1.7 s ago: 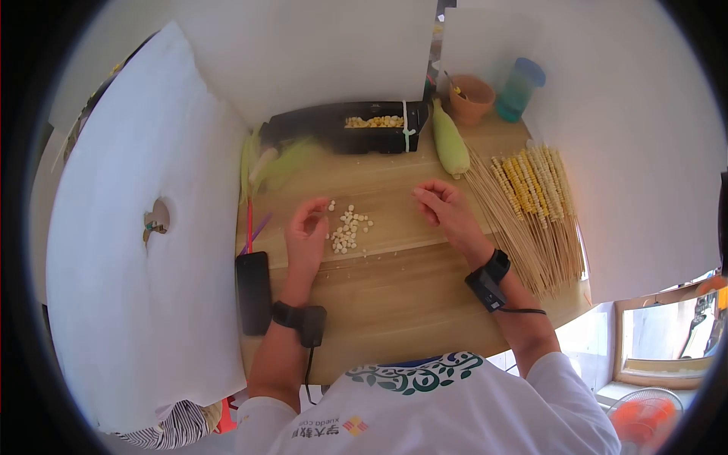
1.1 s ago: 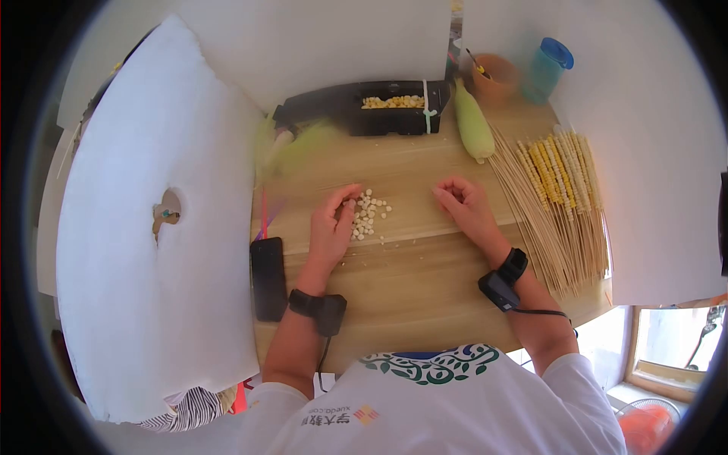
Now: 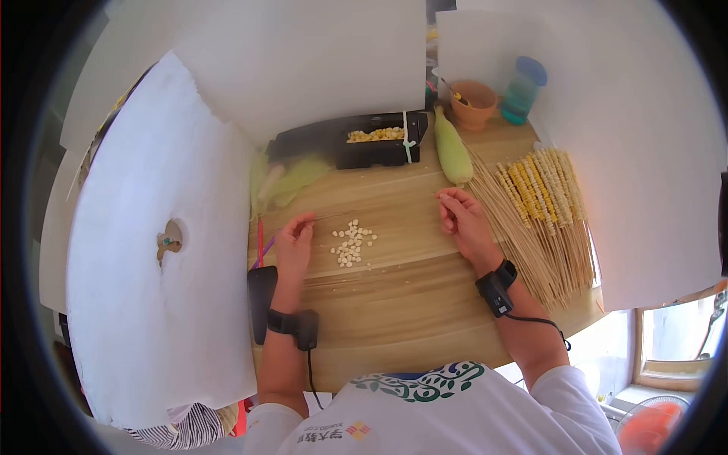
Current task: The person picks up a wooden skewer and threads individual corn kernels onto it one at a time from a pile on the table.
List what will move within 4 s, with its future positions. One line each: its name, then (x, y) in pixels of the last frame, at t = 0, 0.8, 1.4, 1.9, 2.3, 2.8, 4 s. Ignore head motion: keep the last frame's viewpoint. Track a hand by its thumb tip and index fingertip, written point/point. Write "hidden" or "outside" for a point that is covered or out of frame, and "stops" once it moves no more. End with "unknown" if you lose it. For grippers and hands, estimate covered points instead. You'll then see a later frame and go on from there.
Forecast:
wooden skewer: hidden hidden hidden (424, 247) (411, 263) (407, 268) (419, 272)
left hand: (308, 228)/(309, 215) (320, 249)/(319, 241) (316, 250)/(315, 240) (316, 250)/(316, 243) (323, 253)/(322, 247) (307, 242)/(307, 233) (300, 249)/(298, 233)
right hand: (445, 194)/(440, 197) (487, 208)/(487, 205) (525, 207)/(524, 207) (422, 246)/(418, 233) (403, 257)/(401, 254) (400, 265)/(404, 271) (407, 266)/(405, 270)

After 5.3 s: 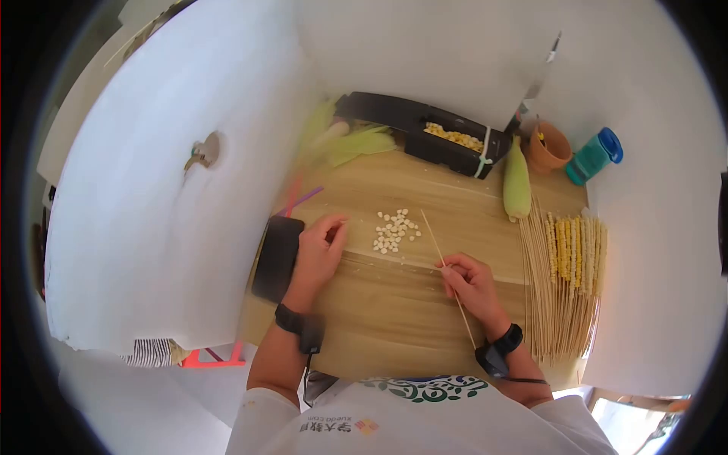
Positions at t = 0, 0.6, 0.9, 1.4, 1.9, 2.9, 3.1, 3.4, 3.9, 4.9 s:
wooden skewer: (448, 280) (453, 289) (455, 280) (457, 287) (458, 297) (461, 304) (462, 305) (458, 303) stops
left hand: (343, 227)/(344, 219) (350, 231)/(350, 223) (345, 226)/(347, 214) (350, 230)/(353, 218) (351, 236)/(352, 225) (371, 224)/(371, 210) (378, 222)/(381, 211) (379, 226)/(382, 222) (392, 214)/(395, 206) (402, 219)/(403, 214)
right hand: (446, 270)/(439, 268) (445, 266)/(436, 255) (448, 263)/(440, 253) (455, 268)/(445, 259) (453, 267)/(445, 266) (455, 270)/(446, 259) (455, 274)/(444, 262) (449, 268)/(440, 258) (443, 263)/(438, 265) (441, 274)/(439, 276)

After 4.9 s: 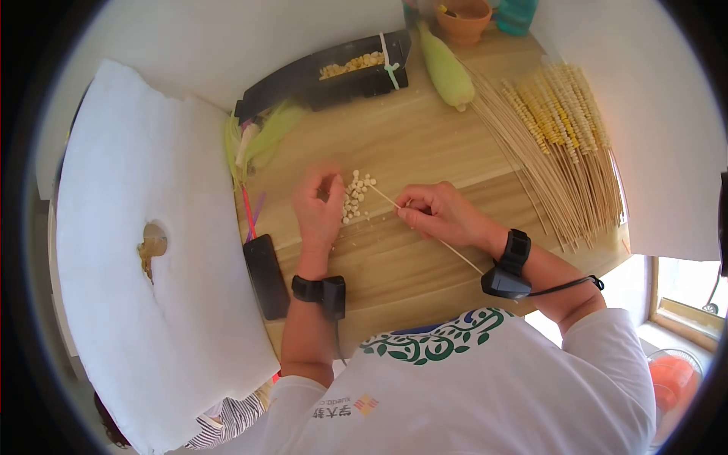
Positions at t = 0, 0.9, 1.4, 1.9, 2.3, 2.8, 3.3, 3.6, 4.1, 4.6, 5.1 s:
wooden skewer: (435, 234) (439, 270) (431, 275) (428, 265) (429, 264) stops
pale corn kernel: hidden (332, 200) (351, 212) (356, 213) (360, 215) (362, 214) (360, 216) (362, 217) (362, 219) (365, 220) (380, 224)
left hand: (340, 178)/(338, 173) (327, 207)/(328, 193) (341, 217)/(346, 209) (345, 218)/(351, 210) (349, 220)/(354, 212) (354, 223)/(355, 213) (352, 223)/(354, 214) (353, 225)/(355, 217) (352, 222)/(359, 214) (358, 223)/(364, 218) (372, 228)/(377, 221)
right hand: (403, 213)/(404, 216) (398, 241)/(392, 244) (406, 264)/(404, 265) (409, 256)/(409, 258) (411, 255)/(411, 257) (413, 255)/(409, 250) (415, 257)/(411, 248) (417, 258)/(416, 254) stops

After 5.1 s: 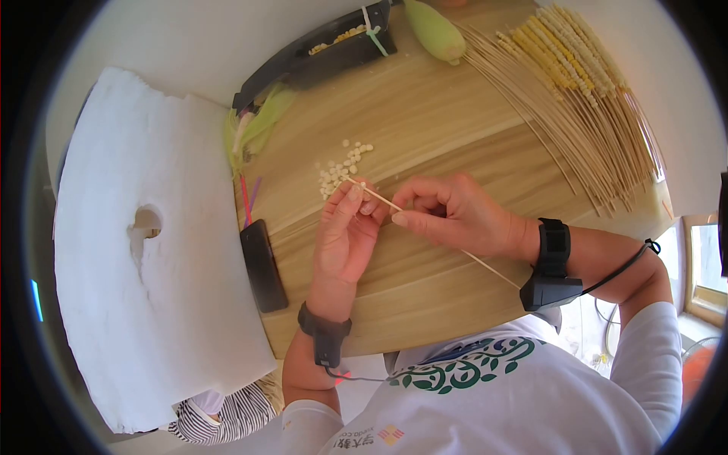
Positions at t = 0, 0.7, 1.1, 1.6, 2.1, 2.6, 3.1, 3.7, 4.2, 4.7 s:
wooden skewer: (432, 231) (431, 233) (431, 229) (404, 210) (404, 207) (389, 202) (400, 205) (395, 208) stops
pale corn kernel: (363, 185) (352, 186) (384, 198) (392, 202) (393, 200) (382, 196) (398, 204) (395, 208) stops
left hand: (353, 191)/(360, 182) (342, 186)/(350, 181) (373, 197)/(381, 190) (382, 203)/(389, 194) (379, 203)/(385, 195) (372, 201)/(377, 192) (319, 186)/(314, 175) (324, 189)/(322, 179) (325, 189)/(322, 183) (319, 187)/(316, 177)

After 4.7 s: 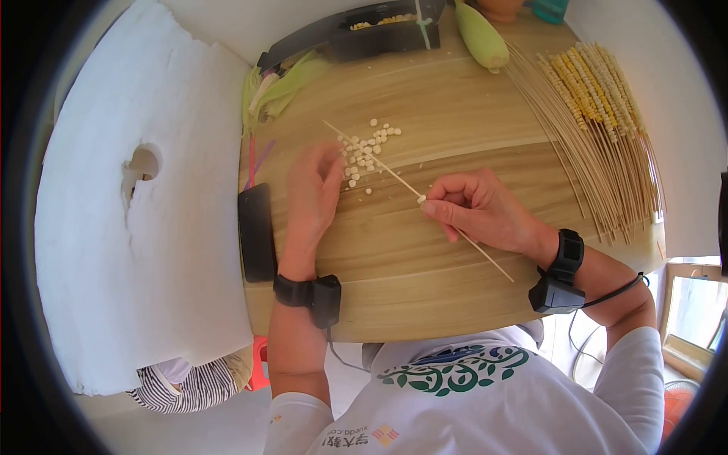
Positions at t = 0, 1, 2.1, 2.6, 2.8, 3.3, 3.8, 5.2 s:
left hand: (339, 160)/(338, 150) (326, 155)/(325, 148) (319, 151)/(319, 143) (309, 147)/(305, 132) (308, 147)/(304, 133) (303, 145)/(299, 136) (308, 147)/(303, 137) (291, 141)/(303, 140)

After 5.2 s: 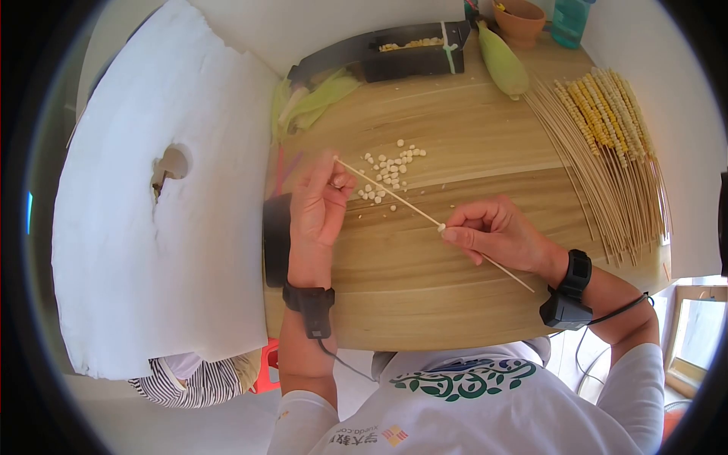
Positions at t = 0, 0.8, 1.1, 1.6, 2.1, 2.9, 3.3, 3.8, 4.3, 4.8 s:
wooden skewer: (437, 223) (435, 201) (438, 198) (450, 199) (447, 203) (442, 210) (441, 213) (438, 212) (435, 219) (432, 215)
pale corn kernel: (441, 227) (445, 213) (451, 213) (451, 201) (449, 205) (446, 215) (445, 217) (443, 217) (442, 225) (443, 224)
pale corn kernel: (336, 158) (432, 198) (447, 209) (449, 197) (447, 201) (444, 210) (443, 213) (441, 214) (439, 222) (440, 221)
pale corn kernel: hidden hidden hidden hidden hidden (364, 178) (358, 172) (350, 164) (341, 155) (337, 154)
left hand: (324, 156)/(335, 156) (421, 195)/(429, 191) (438, 205)/(442, 199) (352, 168)/(350, 160) (362, 199)/(363, 187) (356, 176)/(357, 167) (350, 174)/(350, 167) (365, 179)/(363, 173) (333, 161)/(336, 149) (327, 162)/(334, 149)
right hand: (449, 235)/(453, 246) (455, 221)/(451, 233) (457, 219)/(448, 229) (456, 211)/(456, 224) (454, 215)/(456, 226) (451, 223)/(457, 236) (450, 225)/(454, 237) (449, 226)/(453, 237) stops

